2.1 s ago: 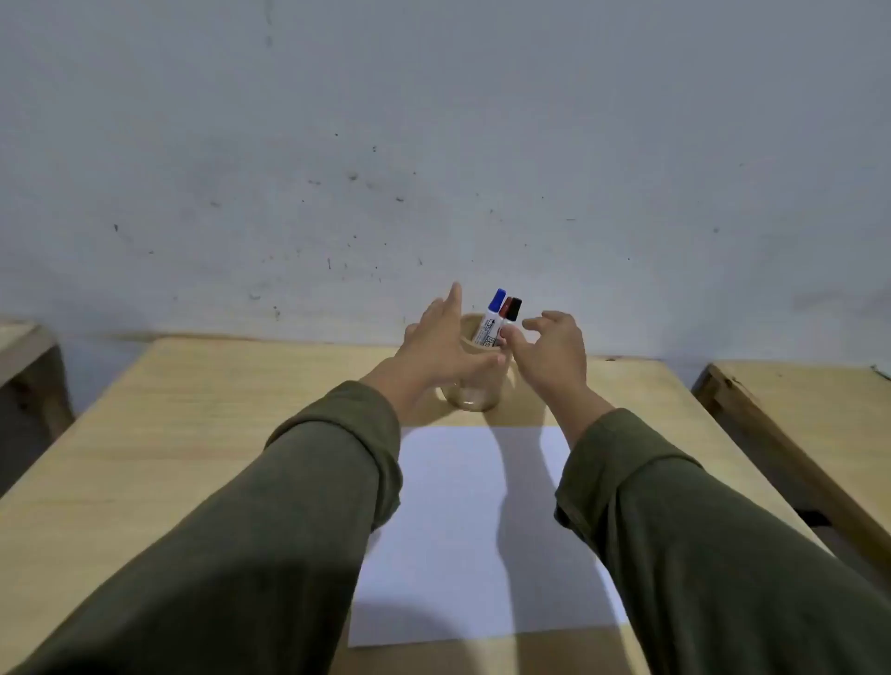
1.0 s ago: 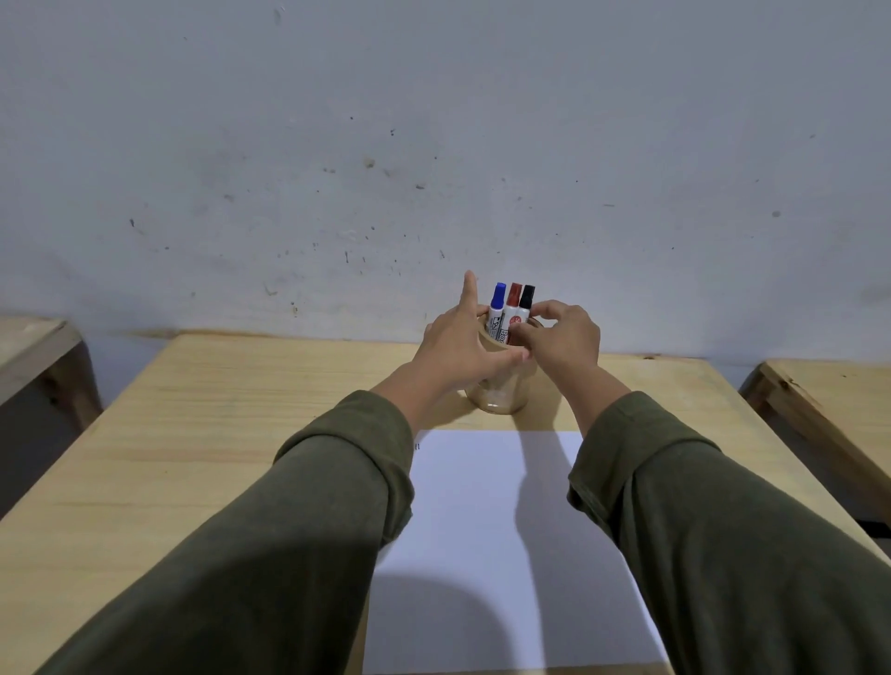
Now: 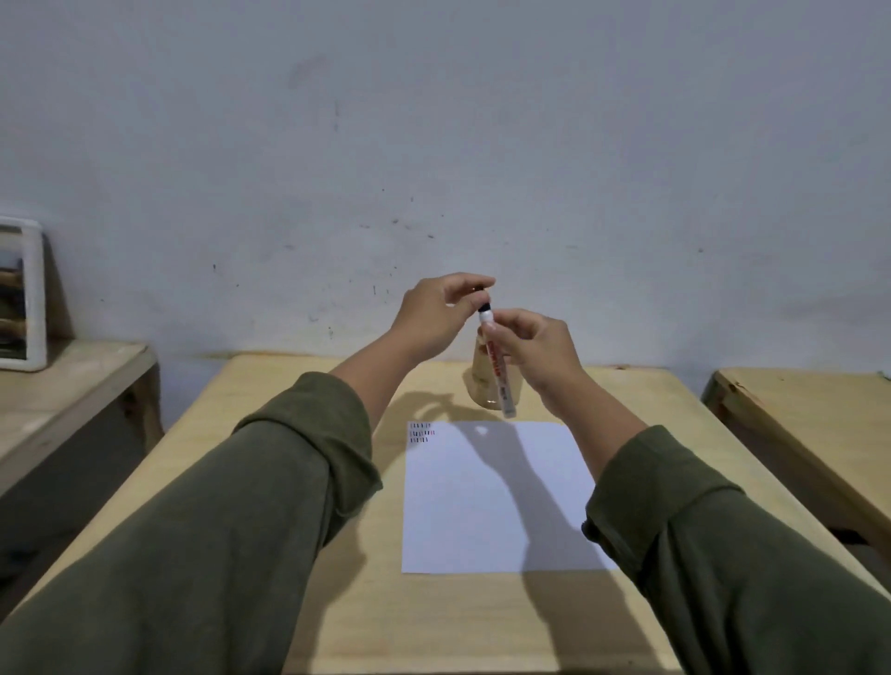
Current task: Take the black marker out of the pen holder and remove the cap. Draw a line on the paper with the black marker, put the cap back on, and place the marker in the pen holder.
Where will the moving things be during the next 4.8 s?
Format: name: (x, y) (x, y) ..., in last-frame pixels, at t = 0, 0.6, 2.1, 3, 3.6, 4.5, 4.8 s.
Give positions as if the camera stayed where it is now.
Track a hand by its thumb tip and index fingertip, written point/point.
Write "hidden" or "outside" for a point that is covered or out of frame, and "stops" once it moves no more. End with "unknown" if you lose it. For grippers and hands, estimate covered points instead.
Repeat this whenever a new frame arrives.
black marker: (496, 359) (507, 315) (491, 382) (484, 413) (479, 413) (493, 412) (493, 414)
black marker cap: (483, 301) (443, 313) (368, 416) stops
left hand: (484, 294)/(493, 283) (440, 300)/(445, 312) (380, 418)/(367, 420) (419, 496)/(417, 461) (420, 497)/(417, 461) (412, 476)/(406, 446) (369, 423)/(376, 396)
right hand: (485, 327)/(480, 321) (491, 314)/(482, 303) (476, 371)/(468, 374) (454, 413)/(451, 419) (454, 414)/(452, 428) (465, 413)/(459, 422) (467, 412)/(461, 421)

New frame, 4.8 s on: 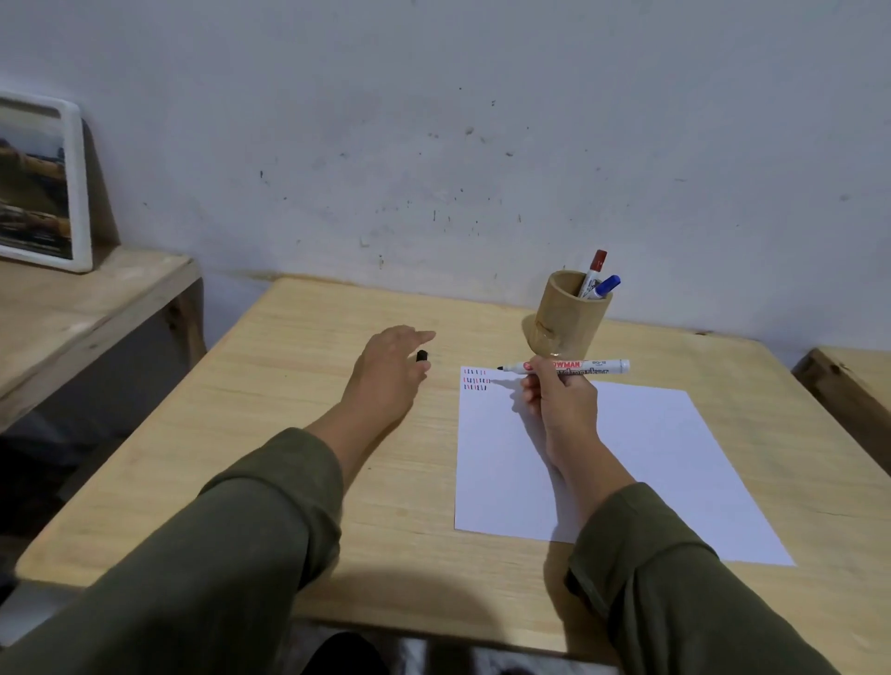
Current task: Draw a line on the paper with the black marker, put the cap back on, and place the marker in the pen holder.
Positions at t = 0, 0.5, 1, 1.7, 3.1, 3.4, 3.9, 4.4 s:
black marker: (565, 367) (585, 332) (614, 304) (621, 296) (610, 244) (662, 205) (587, 247) (567, 269)
black marker cap: (422, 356) (465, 304) (525, 284) (540, 286) (613, 163) (718, 129) (614, 198) (581, 240)
left hand: (421, 362)/(430, 334) (457, 302)/(465, 297) (515, 280)/(528, 275) (527, 282)/(536, 280) (575, 178)/(591, 159) (594, 292)/(544, 246) (594, 304)/(555, 263) (597, 302)/(561, 266)
right hand: (533, 362)/(526, 371) (546, 317)/(537, 325) (567, 287)/(554, 295) (571, 283)/(561, 294) (603, 246)/(586, 242) (649, 210)/(658, 205) (576, 237)/(585, 247) (551, 277)/(566, 284)

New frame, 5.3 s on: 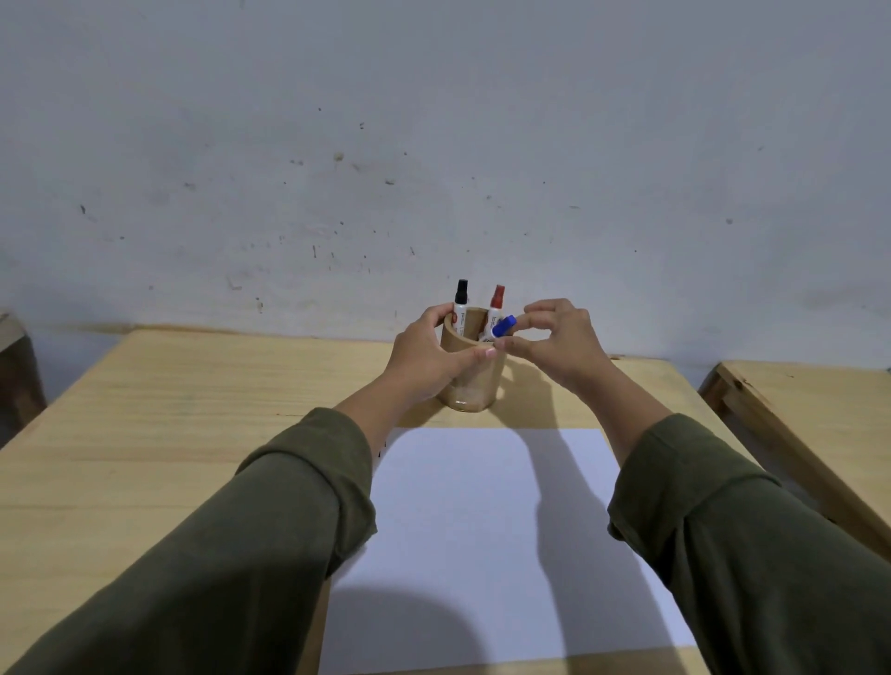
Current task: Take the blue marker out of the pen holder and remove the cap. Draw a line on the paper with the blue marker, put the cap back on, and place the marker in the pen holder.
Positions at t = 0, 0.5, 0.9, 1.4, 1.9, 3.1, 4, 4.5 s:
blue marker: (490, 337) (491, 315) (493, 284) (431, 384) (455, 322) (471, 411) (462, 411) (446, 419)
blue marker cap: (504, 326) (512, 276) (520, 210) (392, 305) (342, 340) (290, 432) (291, 446) (291, 446)
left hand: (498, 346)/(458, 303) (496, 350)/(457, 302) (443, 246)/(444, 234) (395, 283)/(418, 278) (344, 313)/(366, 310) (297, 429)/(300, 431) (373, 517)/(367, 478) (375, 519)/(368, 479)
right hand: (492, 337)/(500, 330) (497, 283)/(498, 292) (505, 225)/(503, 243) (416, 336)/(406, 340) (434, 320)/(426, 319) (436, 397)/(425, 401) (419, 419)/(416, 431) (404, 429)/(404, 444)

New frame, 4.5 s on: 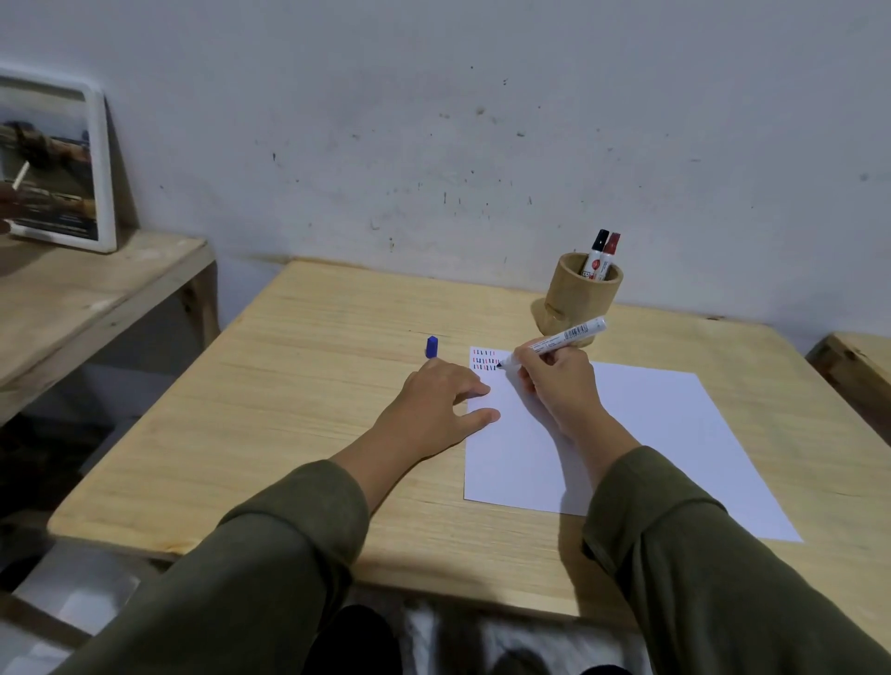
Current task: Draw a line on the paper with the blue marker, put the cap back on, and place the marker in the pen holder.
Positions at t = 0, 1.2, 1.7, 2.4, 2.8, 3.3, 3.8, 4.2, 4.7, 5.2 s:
blue marker: (555, 342) (575, 337) (604, 291) (629, 280) (611, 288) (574, 271) (639, 206) (592, 244) (572, 259) (573, 259)
blue marker cap: (432, 347) (431, 342) (499, 298) (549, 281) (534, 281) (544, 209) (672, 144) (600, 213) (575, 238) (575, 237)
left hand: (497, 409)/(488, 383) (432, 345)/(439, 329) (490, 286)/(492, 289) (539, 273)/(541, 278) (526, 279)/(533, 275) (539, 203)/(552, 191) (588, 258)/(555, 229) (592, 277)/(560, 240) (597, 277)/(580, 248) (600, 279)/(578, 248)
right hand: (519, 347)/(517, 361) (535, 335)/(532, 341) (555, 287)/(554, 290) (567, 273)/(571, 280) (556, 283)/(552, 280) (571, 265)/(559, 269) (638, 191)/(641, 181) (585, 238)/(590, 248) (573, 251)/(579, 265) (588, 262)/(591, 258)

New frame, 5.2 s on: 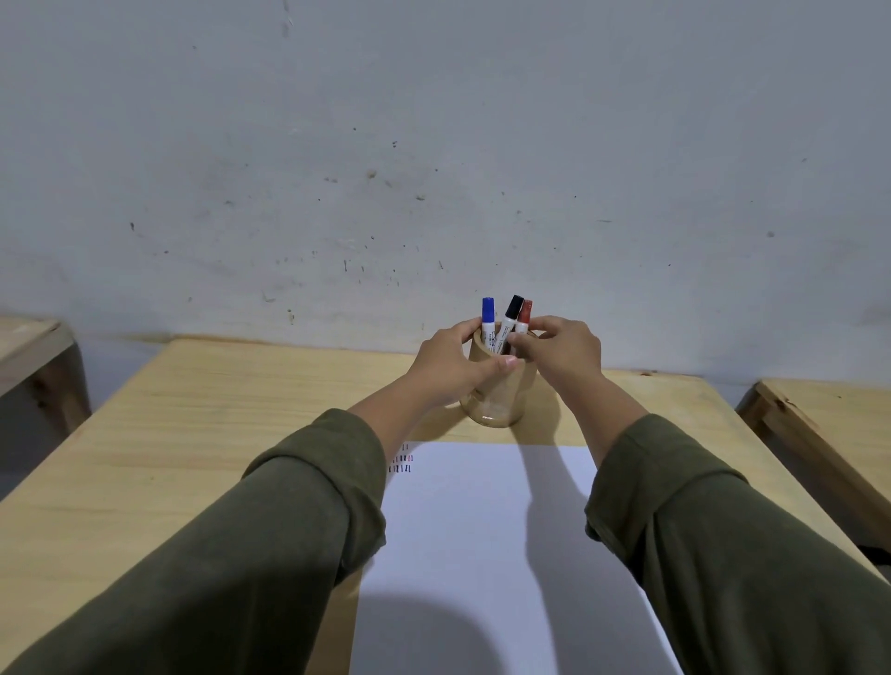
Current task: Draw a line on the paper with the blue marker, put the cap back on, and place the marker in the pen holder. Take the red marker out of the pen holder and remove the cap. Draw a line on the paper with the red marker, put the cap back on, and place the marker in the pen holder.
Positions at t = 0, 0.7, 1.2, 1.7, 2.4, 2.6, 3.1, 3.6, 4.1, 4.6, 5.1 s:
red marker: (521, 330) (546, 281) (472, 426) (447, 352) (463, 385) (452, 407) (475, 442) (489, 458) (476, 450) (469, 450) (476, 449)
red marker cap: (525, 310) (572, 218) (439, 322) (342, 350) (364, 368) (361, 396) (335, 435) (317, 463) hidden hidden hidden
left hand: (517, 357)/(495, 318) (499, 321)/(471, 299) (430, 304)/(457, 285) (348, 324)/(358, 334) (338, 332)/(371, 356) (344, 356)/(366, 405) (318, 427)/(318, 428) (346, 466)/(334, 452) (397, 545)/(389, 507) (399, 545)/(390, 507) (395, 535)/(387, 493)
right hand: (507, 333)/(512, 326) (555, 247)/(552, 239) (449, 353)/(438, 325) (511, 304)/(416, 318) (438, 348)/(419, 359) (428, 378)/(412, 385) (457, 411)/(441, 417) (458, 436)/(452, 446) (442, 442)/(435, 453) (436, 449)/(432, 467) (441, 446)/(436, 466)

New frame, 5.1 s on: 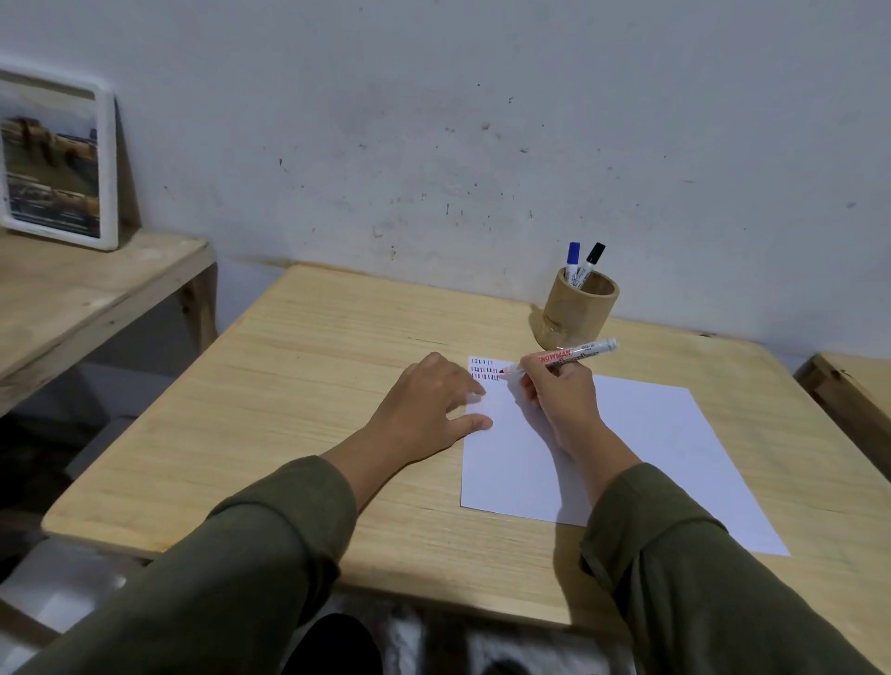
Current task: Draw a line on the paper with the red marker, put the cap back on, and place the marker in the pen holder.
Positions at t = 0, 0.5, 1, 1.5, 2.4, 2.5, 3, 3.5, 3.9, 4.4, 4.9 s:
red marker: (561, 358) (568, 338) (575, 298) (582, 285) (526, 288) (530, 294) (593, 283) (651, 219) (624, 243) (601, 270) (605, 273)
red marker cap: hidden (431, 355) (484, 296) (505, 285) (467, 267) (476, 256) (594, 220) (692, 166) (648, 197) (610, 246) (615, 253)
left hand: (489, 417)/(481, 389) (435, 359)/(445, 352) (481, 296)/(477, 291) (505, 285)/(509, 275) (463, 269)/(474, 257) (470, 257)/(486, 241) (589, 217)/(597, 195) (598, 277)/(561, 239) (602, 287)/(563, 256) (596, 290)/(582, 269) (596, 291)/(577, 268)
right hand: (526, 359)/(519, 376) (527, 337)/(522, 340) (529, 295)/(521, 296) (532, 283)/(528, 284) (553, 283)/(545, 282) (548, 296)/(545, 297) (585, 275)/(576, 271) (647, 208)/(662, 196) (623, 227)/(627, 229) (591, 264)/(596, 275) (594, 262)/(607, 275)

